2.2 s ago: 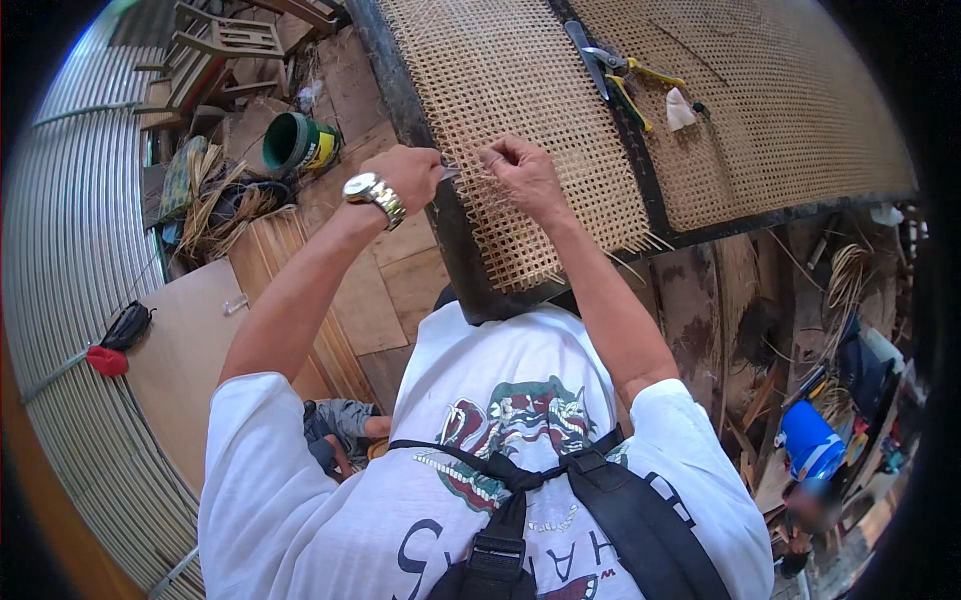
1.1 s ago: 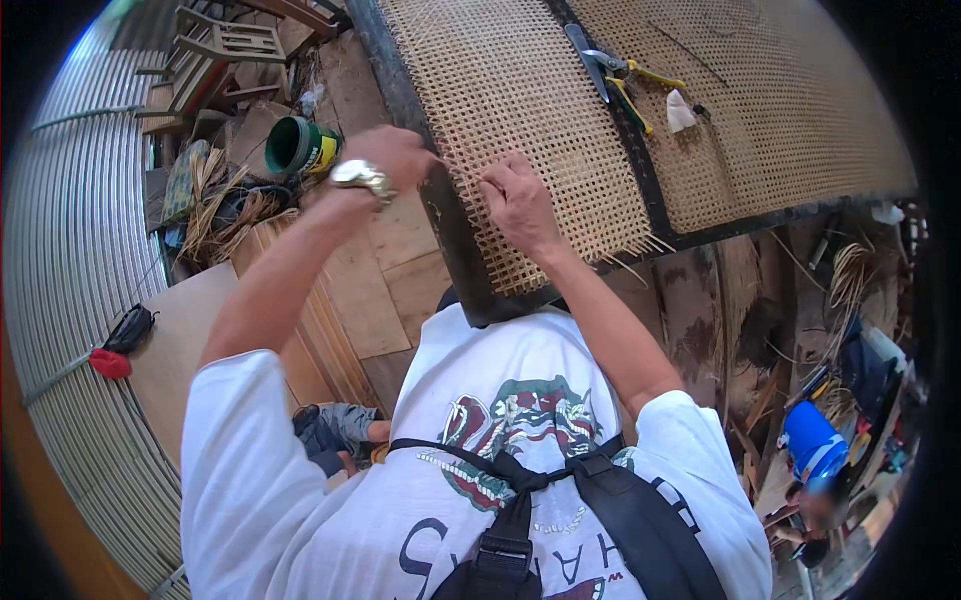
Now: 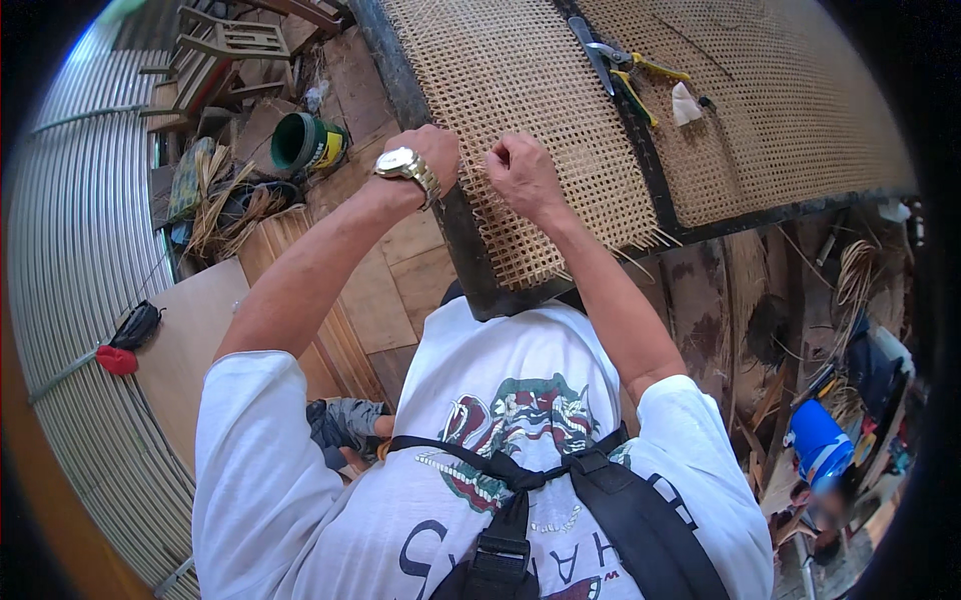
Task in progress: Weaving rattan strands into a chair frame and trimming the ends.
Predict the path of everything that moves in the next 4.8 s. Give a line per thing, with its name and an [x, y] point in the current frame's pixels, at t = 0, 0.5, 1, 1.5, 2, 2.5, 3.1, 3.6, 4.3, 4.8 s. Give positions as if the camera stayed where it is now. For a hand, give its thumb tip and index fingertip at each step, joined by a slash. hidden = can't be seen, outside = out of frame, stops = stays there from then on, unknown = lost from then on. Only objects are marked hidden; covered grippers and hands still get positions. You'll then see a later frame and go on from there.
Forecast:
yellow and green handled snips: [629, 70] [629, 70] [629, 70] [629, 70] [629, 70] [629, 70] [629, 70] [629, 70] [632, 73] [625, 116]
small metal weaving tool: hidden [459, 167] [459, 167] [458, 168] [457, 167] [455, 167] [448, 166] [442, 164] [399, 140] hidden
thin rattan strand: [475, 167] [475, 165] [477, 164] [468, 164] [473, 166] [470, 160] [462, 162] [455, 161] [445, 161] [458, 159]
left hand: [441, 162]/[432, 160] [453, 163]/[438, 164] [454, 159]/[447, 156] [454, 165]/[437, 170] [446, 166]/[436, 164] [449, 162]/[436, 161] [464, 163]/[438, 172] [453, 170]/[431, 149] [410, 162]/[388, 148] [444, 146]/[445, 152]
right hand: [489, 153]/[497, 158] [491, 155]/[499, 158] [487, 152]/[496, 156] [472, 160]/[482, 162] [483, 161]/[491, 162] [482, 154]/[487, 157] [471, 165]/[478, 165] [532, 199]/[546, 180] [640, 112]/[646, 56] [617, 131]/[613, 117]

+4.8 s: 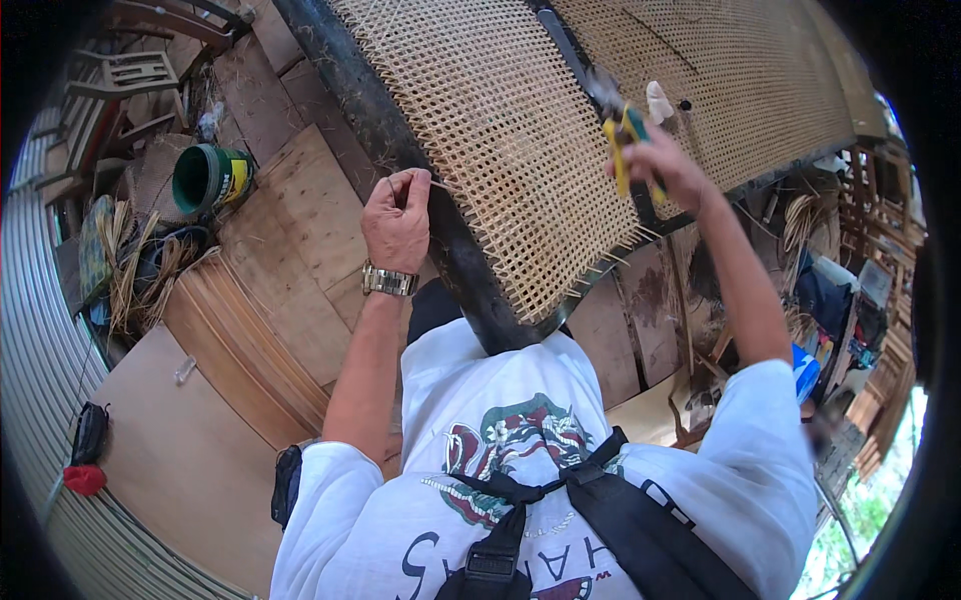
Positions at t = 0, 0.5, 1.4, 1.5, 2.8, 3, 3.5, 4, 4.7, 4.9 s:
yellow and green handled snips: [623, 127] [491, 239] [612, 114] [620, 126] [620, 126] [620, 126] [620, 126] [620, 126] [603, 111] [613, 111]
thin rattan strand: [440, 184] [431, 181] [444, 185] [448, 188] [443, 191] [444, 184] [614, 261] [622, 263] [640, 271] [640, 271]
left hand: [426, 173]/[424, 177] [414, 166]/[419, 180] [427, 184]/[423, 180] [437, 181]/[431, 181] [410, 210]/[419, 224] [411, 204]/[420, 220] [447, 190]/[389, 188] [410, 199]/[360, 206] [498, 316]/[476, 311] [572, 262]/[553, 250]
right hand: [627, 150]/[607, 127] [487, 262]/[480, 253] [557, 146]/[576, 112] [526, 165]/[539, 132] [461, 187]/[469, 180] [465, 183]/[471, 177] [624, 214]/[616, 217] [620, 259]/[621, 261] [584, 132]/[618, 106] [595, 128]/[622, 103]

